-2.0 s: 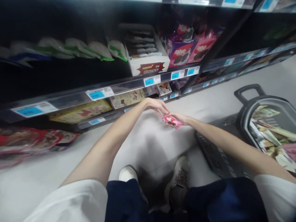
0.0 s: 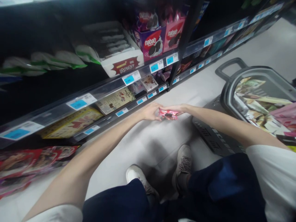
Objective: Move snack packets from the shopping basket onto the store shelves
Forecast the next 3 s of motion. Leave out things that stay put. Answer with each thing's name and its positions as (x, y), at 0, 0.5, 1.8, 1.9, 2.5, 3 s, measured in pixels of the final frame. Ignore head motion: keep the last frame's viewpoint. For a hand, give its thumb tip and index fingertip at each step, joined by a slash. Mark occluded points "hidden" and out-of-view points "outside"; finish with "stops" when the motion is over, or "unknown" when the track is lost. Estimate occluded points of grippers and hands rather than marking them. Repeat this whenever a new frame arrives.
pink snack packet: (169, 114) (169, 116) (166, 115) (166, 116) (164, 109) (158, 104)
left hand: (162, 120)/(163, 109) (161, 118)/(161, 113) (158, 119)/(157, 114) (158, 118)/(157, 114) (156, 112)/(157, 106) (151, 110)/(149, 109)
right hand: (160, 108)/(163, 119) (160, 112)/(164, 121) (159, 106)/(165, 120) (160, 106)/(165, 120) (158, 100)/(164, 112) (163, 108)/(162, 101)

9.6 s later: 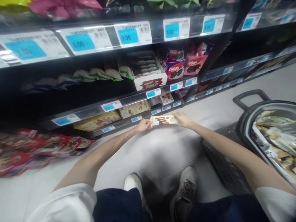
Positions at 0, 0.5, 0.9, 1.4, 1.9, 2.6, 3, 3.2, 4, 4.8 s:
cream wafer stick packet: (164, 120) (163, 120) (162, 120) (163, 119) (164, 120) (162, 122) (164, 121) (163, 121) (160, 123) (156, 127)
left hand: (154, 123)/(152, 126) (152, 123)/(151, 127) (151, 122)/(150, 125) (152, 122)/(151, 126) (153, 123)/(151, 127) (152, 129)/(152, 114) (151, 128)/(154, 118) (151, 127)/(153, 118) (149, 130)/(152, 121) (158, 135)/(161, 127)
right hand: (177, 123)/(173, 117) (176, 123)/(173, 116) (176, 123)/(172, 116) (177, 123)/(174, 116) (177, 124)/(174, 117) (175, 125)/(172, 118) (176, 124)/(173, 116) (176, 124)/(173, 116) (171, 127)/(168, 121) (160, 126)/(161, 132)

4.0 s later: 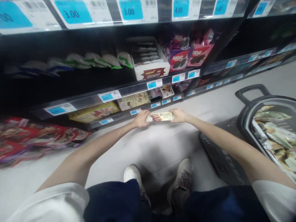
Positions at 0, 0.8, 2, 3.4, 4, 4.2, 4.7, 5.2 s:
cream wafer stick packet: (160, 117) (157, 120) (159, 122) (160, 122) (159, 123) (160, 123) (164, 124) (163, 122)
left hand: (149, 123)/(152, 114) (158, 127)/(161, 120) (159, 129)/(163, 119) (159, 129)/(163, 117) (160, 129)/(163, 120) (161, 130)/(162, 122) (157, 129)/(161, 120) (155, 127)/(158, 119)
right hand: (171, 121)/(169, 114) (160, 119)/(161, 125) (166, 127)/(164, 128) (166, 126)/(163, 127) (165, 126)/(165, 125) (163, 118)/(165, 123) (166, 125)/(166, 125) (167, 125)/(166, 118)

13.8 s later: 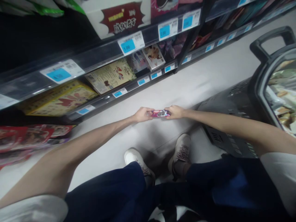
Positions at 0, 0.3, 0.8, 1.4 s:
magenta and purple cookie packet: (160, 113) (160, 116) (160, 123) (161, 123)
left hand: (152, 118)/(156, 113) (153, 121)/(157, 117) (153, 127)/(155, 127) (154, 126)/(154, 127)
right hand: (166, 118)/(166, 114) (165, 123)/(165, 121) (167, 128)/(166, 128) (168, 126)/(167, 129)

